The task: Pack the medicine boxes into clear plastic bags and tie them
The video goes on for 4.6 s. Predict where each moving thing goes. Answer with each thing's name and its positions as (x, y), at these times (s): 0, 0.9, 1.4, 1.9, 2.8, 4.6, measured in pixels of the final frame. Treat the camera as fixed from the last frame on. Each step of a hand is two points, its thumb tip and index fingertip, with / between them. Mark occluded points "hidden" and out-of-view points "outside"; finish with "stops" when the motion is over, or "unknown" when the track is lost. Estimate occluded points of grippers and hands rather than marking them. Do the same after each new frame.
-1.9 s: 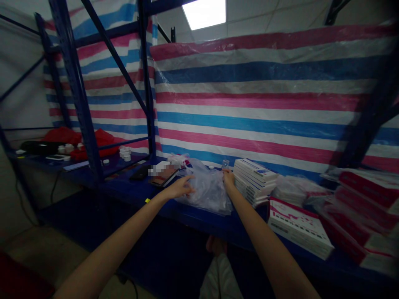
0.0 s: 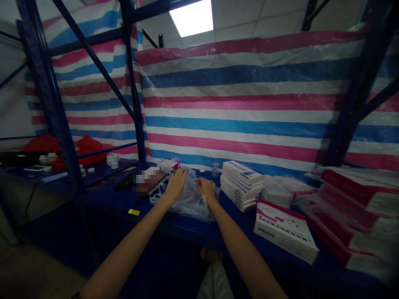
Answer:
pink and white medicine box: (362, 189) (362, 189) (362, 189) (362, 189) (362, 189) (337, 177)
clear plastic bag: (369, 184) (369, 184) (369, 184) (369, 184) outside (373, 181)
left hand: (185, 179)/(188, 174) (202, 213)/(205, 210) (198, 207)/(197, 197) (192, 203)/(193, 190) (236, 222)/(243, 209) (298, 166)/(317, 168)
right hand: (198, 184)/(195, 182) (201, 185)/(198, 184) (201, 183)/(198, 181) (208, 176)/(204, 170) outside/(373, 170) (398, 195)/(346, 154)

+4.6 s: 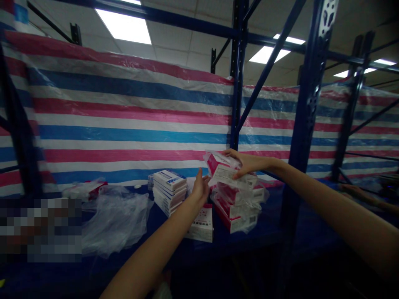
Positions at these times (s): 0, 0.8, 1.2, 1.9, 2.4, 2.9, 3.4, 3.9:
pink and white medicine box: (224, 171) (99, 230) (81, 217) (100, 236) (113, 234) (108, 238) stops
clear plastic bag: (229, 172) (112, 230) (111, 218) (112, 238) (125, 234) (127, 222) (122, 220) (122, 216)
left hand: (202, 168)/(212, 168) (63, 236)/(87, 225) (62, 223)/(82, 207) (95, 233)/(108, 216) (62, 275)/(72, 251) (113, 227)/(117, 226) (115, 220)/(120, 214) (97, 223)/(106, 213)
right hand: (234, 179)/(220, 156) (95, 248)/(94, 209) (79, 233)/(72, 200) (104, 248)/(106, 212) (119, 248)/(118, 209) (135, 221)/(132, 222) (128, 225)/(128, 222) (135, 215)/(136, 206)

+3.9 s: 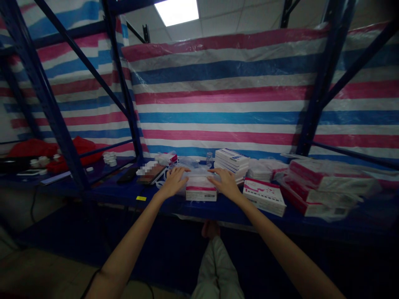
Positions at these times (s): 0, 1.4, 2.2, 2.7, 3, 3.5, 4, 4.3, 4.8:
pink and white medicine box: (201, 188) (201, 188) (201, 188) (201, 188) (199, 187) (203, 183) (234, 167) (269, 185) (267, 186)
clear plastic bag: (199, 177) (198, 190) (200, 195) (198, 193) (199, 194) (200, 191) (197, 185) stops
left hand: (188, 178)/(190, 173) (195, 207)/(201, 205) (185, 176)/(189, 176) (183, 191)/(182, 186) (186, 184)/(186, 183) (188, 191)/(180, 179) (192, 187)/(189, 177) (232, 198)/(228, 177) (258, 203)/(245, 185)
right hand: (210, 178)/(209, 172) (202, 199)/(201, 198) (215, 182)/(212, 179) (219, 193)/(218, 183) (196, 202)/(190, 177) (196, 182)/(197, 166) (244, 154)/(232, 151) (258, 188)/(253, 169) (253, 187)/(250, 173)

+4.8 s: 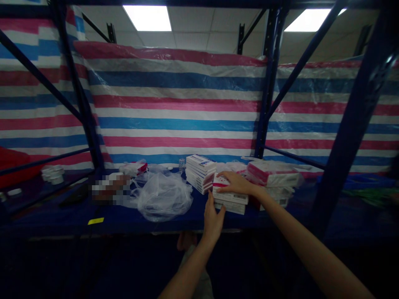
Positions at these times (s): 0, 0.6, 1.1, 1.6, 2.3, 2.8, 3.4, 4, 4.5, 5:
clear plastic bag: (164, 196) (164, 196) (164, 196) (164, 196) (164, 190) (158, 196) (151, 195) (136, 192) (139, 187) (161, 191)
left hand: (223, 205)/(213, 189) (228, 208)/(214, 189) (222, 203)/(216, 187) (193, 209)/(193, 185) (165, 186)/(165, 167) (163, 177)/(165, 176) (149, 179)/(150, 156) (128, 155)/(135, 147) (110, 144)/(116, 137) (145, 191)/(150, 182)
right hand: (218, 190)/(217, 176) (223, 190)/(219, 176) (223, 189)/(221, 172) (219, 190)/(213, 177) (180, 189)/(187, 168) (176, 188)/(176, 186) (172, 181)/(171, 182) (163, 193)/(163, 183) (174, 176)/(172, 178) (176, 167)/(175, 171)

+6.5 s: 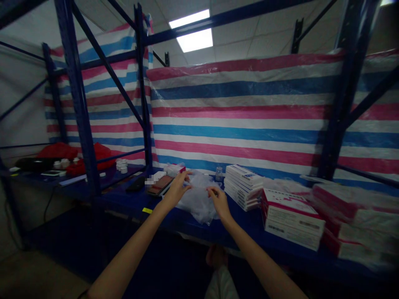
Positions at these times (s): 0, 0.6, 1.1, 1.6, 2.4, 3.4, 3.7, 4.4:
left hand: (191, 185)/(193, 175) (178, 198)/(179, 179) (189, 196)/(187, 183) (185, 204)/(182, 195) (203, 209)/(203, 191) (189, 189)/(191, 186) (170, 188)/(172, 187) (193, 190)/(194, 191)
right hand: (210, 186)/(206, 188) (196, 208)/(192, 205) (201, 204)/(198, 204) (214, 198)/(212, 186) (220, 192)/(212, 186) (204, 174)/(205, 174) (203, 173)/(205, 173) (223, 223)/(215, 204)

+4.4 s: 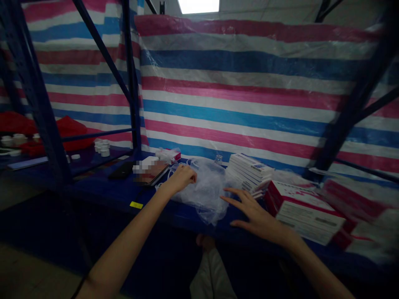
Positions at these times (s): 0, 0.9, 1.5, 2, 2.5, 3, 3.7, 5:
clear plastic bag: (207, 191) (203, 185) (200, 185) (208, 187) (205, 182) (199, 183) (204, 186) (204, 186)
left hand: (194, 181)/(195, 183) (190, 175)/(191, 179) (177, 175)/(176, 173) (203, 203)/(213, 190) (192, 186)/(200, 177) (191, 177)/(190, 173) (215, 171)/(212, 168) (213, 193)/(207, 182)
right hand: (234, 223)/(224, 200) (198, 200)/(196, 198) (209, 191)/(207, 196) (246, 203)/(242, 198) (220, 183)/(218, 181) (205, 197)/(203, 190) (241, 184)/(232, 176) unknown

